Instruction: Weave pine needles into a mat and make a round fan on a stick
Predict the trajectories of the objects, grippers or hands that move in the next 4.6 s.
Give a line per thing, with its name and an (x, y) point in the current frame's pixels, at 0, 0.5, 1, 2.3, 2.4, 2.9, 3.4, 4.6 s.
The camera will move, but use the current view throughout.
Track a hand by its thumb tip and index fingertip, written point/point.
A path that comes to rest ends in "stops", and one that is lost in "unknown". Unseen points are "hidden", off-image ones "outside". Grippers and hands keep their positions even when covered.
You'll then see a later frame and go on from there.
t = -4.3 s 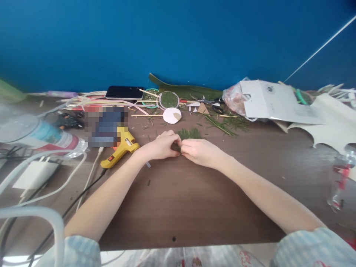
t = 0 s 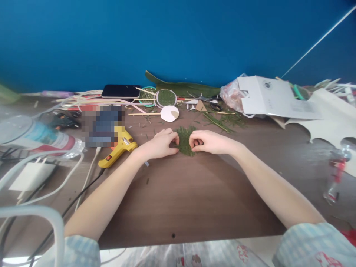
green pine needle mat: (184, 141) (184, 140) (184, 140) (194, 140) (194, 140) (193, 140) (189, 137) (187, 136)
left hand: (176, 150)/(176, 146) (181, 148)/(177, 146) (179, 150)/(177, 146) (186, 147)/(189, 147) (186, 146)/(189, 147) (186, 147)/(190, 151) (189, 149)/(187, 154) (189, 150)/(188, 154)
right hand: (193, 150)/(194, 149) (192, 150)/(195, 149) (191, 149)/(195, 149) (204, 150)/(209, 149) (205, 152)/(209, 150) (203, 150)/(207, 149) (194, 148)/(193, 149) (193, 146)/(195, 150)

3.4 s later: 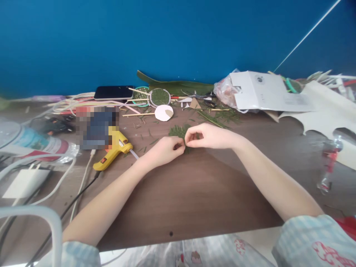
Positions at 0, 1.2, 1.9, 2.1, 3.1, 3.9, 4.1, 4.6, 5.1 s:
right hand: (187, 147)/(187, 147) (188, 144)/(190, 148) (189, 145)/(192, 146) (193, 149)/(195, 150) (195, 147)/(195, 147) (192, 141)/(191, 142) (192, 151)/(194, 147) (194, 151)/(193, 147) (192, 152)/(194, 150)

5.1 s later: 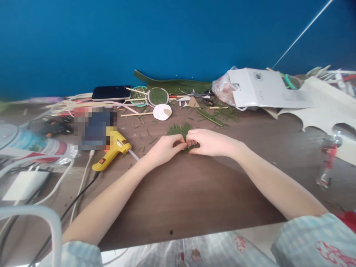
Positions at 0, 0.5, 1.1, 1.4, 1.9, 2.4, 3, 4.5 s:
right hand: (191, 151)/(193, 149) (195, 147)/(192, 148) (189, 146)/(191, 146) (192, 146)/(192, 144) (186, 137)/(187, 137) (194, 147)/(193, 151) (190, 149)/(192, 151) (190, 149)/(191, 151)

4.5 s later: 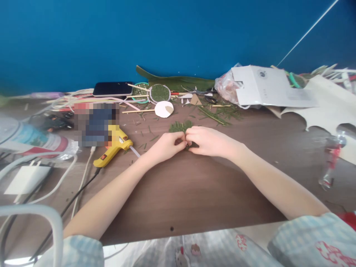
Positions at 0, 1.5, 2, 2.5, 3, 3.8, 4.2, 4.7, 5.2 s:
left hand: (186, 143)/(185, 147) (186, 139)/(186, 147) (184, 136)/(187, 145) (189, 141)/(189, 146) (193, 142)/(189, 149) (187, 141)/(188, 147) stops
right hand: (191, 147)/(192, 149) (192, 144)/(198, 143) (199, 144)/(195, 142) (195, 140)/(194, 137) (195, 136)/(192, 138) (195, 146)/(196, 148) (195, 146)/(196, 149) (195, 146)/(196, 149) (197, 142)/(196, 147)

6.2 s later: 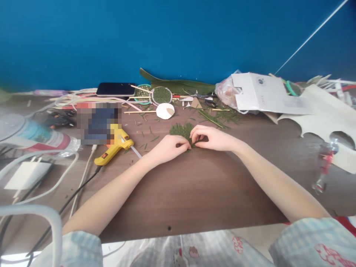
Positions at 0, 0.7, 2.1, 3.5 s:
left hand: (186, 146)/(191, 152) (178, 143)/(178, 145) (175, 146)/(177, 145) (175, 148)/(178, 145)

